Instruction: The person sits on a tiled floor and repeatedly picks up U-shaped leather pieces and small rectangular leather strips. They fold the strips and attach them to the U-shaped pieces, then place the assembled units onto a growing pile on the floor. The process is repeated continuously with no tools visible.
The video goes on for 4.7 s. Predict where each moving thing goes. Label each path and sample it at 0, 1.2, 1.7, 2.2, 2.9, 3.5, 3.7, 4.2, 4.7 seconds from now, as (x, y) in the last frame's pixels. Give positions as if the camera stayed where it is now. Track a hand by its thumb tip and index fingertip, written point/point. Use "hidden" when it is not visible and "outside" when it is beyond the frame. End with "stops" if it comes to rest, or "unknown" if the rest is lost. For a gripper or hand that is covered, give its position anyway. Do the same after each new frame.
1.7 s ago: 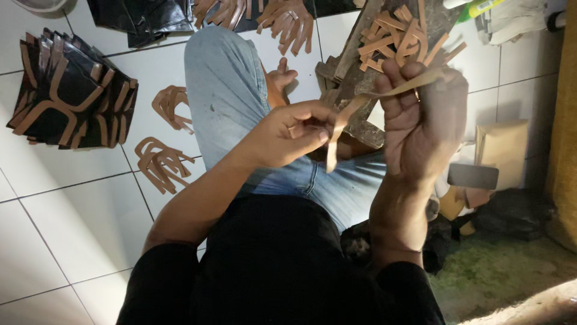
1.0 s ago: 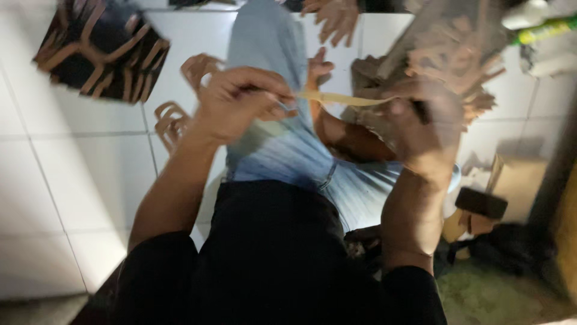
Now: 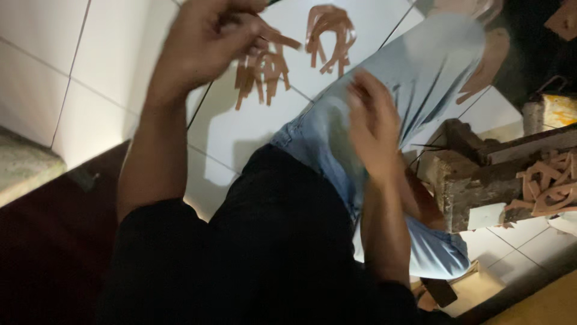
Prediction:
brown U-shaped leather piece: (269, 38) (276, 83) stops
brown U-shaped leather piece: hidden outside (576, 291) outside (525, 266) (511, 248) (543, 254) (515, 246) outside
yellowish backing paper strip: hidden hidden hidden hidden hidden (550, 270) (518, 252) (534, 237) (508, 198)
left hand: (258, 24)/(263, 7) (510, 159)/(530, 162) outside (559, 306)/outside (515, 267)/(515, 260) (440, 202)/(462, 192) (484, 247)/(521, 233) (497, 244)/(523, 242) (481, 182)/(504, 182)
right hand: (355, 104)/(359, 78) (566, 227)/(573, 234) (554, 296)/(571, 296) (552, 298)/(562, 299) (520, 271)/(539, 287) outside (557, 288)/(572, 290) (514, 245)/(544, 243) outside

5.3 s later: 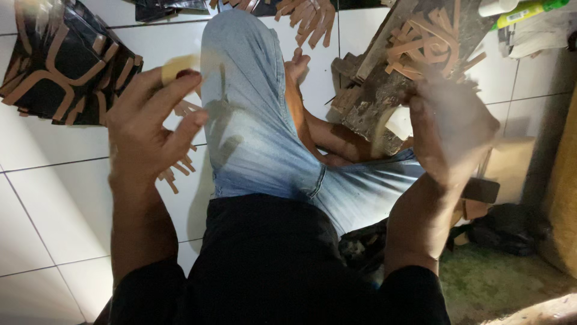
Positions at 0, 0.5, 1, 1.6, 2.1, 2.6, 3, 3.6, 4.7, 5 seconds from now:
brown U-shaped leather piece: (424, 86) (289, 63) (179, 97) (206, 77) (209, 95) (173, 108) (107, 145) (35, 195) hidden hidden
brown U-shaped leather piece: hidden hidden hidden (143, 44) (157, 52) (165, 92) (165, 92) (165, 92) hidden hidden
yellowish backing paper strip: (180, 66) (97, 89) hidden hidden hidden hidden hidden hidden hidden hidden
left hand: (207, 111)/(194, 81) (119, 98)/(100, 89) (52, 121)/(63, 118) (39, 105)/(37, 95) (82, 106)/(80, 87) (102, 101)/(100, 82) (105, 157)/(110, 142) (23, 205)/(43, 191) (362, 58)/(369, 49) (397, 46)/(406, 29)
right hand: (422, 92)/(417, 83) (318, 63)/(307, 50) (196, 80)/(178, 73) (235, 67)/(224, 61) (233, 86)/(219, 78) (186, 105)/(177, 99) (103, 150)/(96, 134) (34, 190)/(6, 180) (438, 70)/(451, 59) (434, 71)/(443, 62)

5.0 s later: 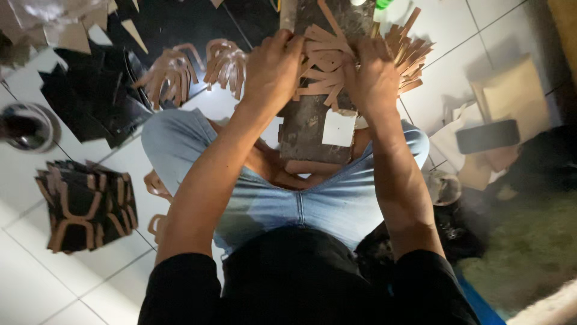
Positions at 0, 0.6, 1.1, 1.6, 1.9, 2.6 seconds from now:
brown U-shaped leather piece: (338, 59) (337, 68) (355, 119) (357, 124) (352, 124) (341, 129)
left hand: (301, 54)/(301, 36) (333, 78)/(334, 57) (353, 131)/(345, 115) (351, 137)/(353, 123) (343, 136)/(350, 122) (293, 118)/(305, 109)
right hand: (348, 56)/(353, 45) (339, 78)/(346, 63) (365, 126)/(366, 115) (363, 134)/(365, 127) (356, 135)/(362, 127) (427, 101)/(434, 94)

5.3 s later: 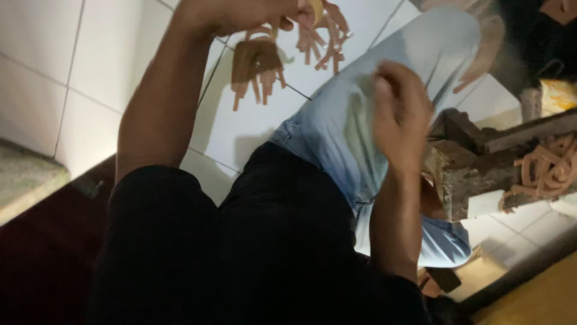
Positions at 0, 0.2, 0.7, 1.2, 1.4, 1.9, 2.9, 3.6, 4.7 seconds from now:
brown U-shaped leather piece: (293, 18) (322, 21) hidden hidden hidden hidden hidden hidden hidden
brown U-shaped leather piece: hidden hidden hidden hidden outside outside outside (467, 216) (459, 238)
left hand: (300, 4)/(298, 13) outside/(319, 3) (365, 41)/(370, 34) outside outside (572, 200)/outside outside (456, 231)/(462, 231) (477, 270)/(497, 258)
right hand: (381, 83)/(384, 65) (428, 132)/(430, 118) (486, 197)/(489, 189) outside outside outside outside (487, 251)/(508, 258) (544, 299)/(560, 307)

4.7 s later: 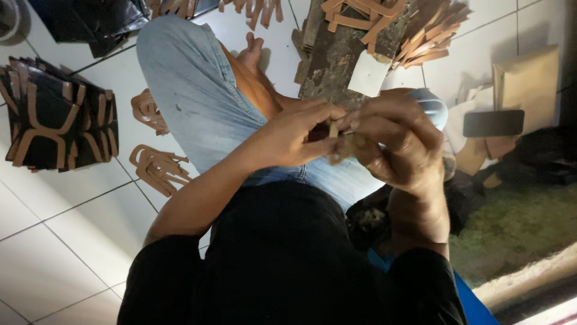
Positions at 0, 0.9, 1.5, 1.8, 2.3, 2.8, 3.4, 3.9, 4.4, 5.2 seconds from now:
brown U-shaped leather piece: (335, 134) (341, 43) (315, 40) (308, 124) (163, 158) stops
brown U-shaped leather piece: hidden hidden hidden hidden hidden hidden outside (429, 30) (405, 18) (372, 48)
yellowish backing paper strip: (343, 144) hidden hidden hidden (43, 238) (167, 100) stops
left hand: (342, 153)/(345, 126) (344, 70)/(341, 21) (281, 48)/outside (87, 93)/(89, 95) (10, 210)/(27, 202) (120, 118)/(112, 105) (159, 57)/(161, 44) (360, 30)/outside (368, 14)/outside (366, 64)/(385, 9)
right hand: (352, 136)/(360, 132) (392, 117)/(391, 104) (335, 78)/(336, 77) (226, 155)/(220, 147) (82, 211)/(67, 197) (227, 126)/(216, 115) outside (450, 22)/(454, 8) (426, 8)/outside (381, 63)/(388, 51)

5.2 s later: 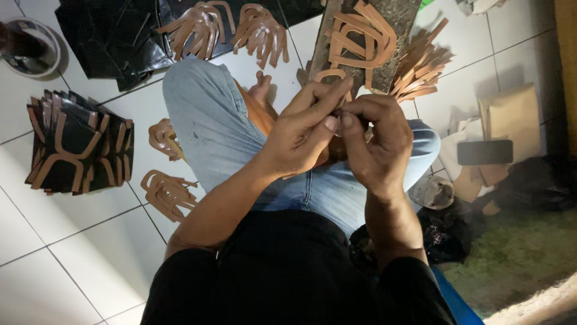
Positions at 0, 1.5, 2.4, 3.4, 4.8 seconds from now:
brown U-shaped leather piece: (341, 107) (279, 141) (138, 183) hidden hidden
brown U-shaped leather piece: (332, 76) (332, 76) (332, 76) (332, 76) (330, 96)
left hand: (336, 119)/(348, 81) (271, 150)/(262, 143) (154, 171)/(141, 144) (180, 153)/(175, 144) (275, 117)/(287, 117)
right hand: (349, 118)/(354, 109) (293, 143)/(296, 139) (177, 181)/(177, 169) (332, 105)/(337, 89) (365, 112)/(376, 82)

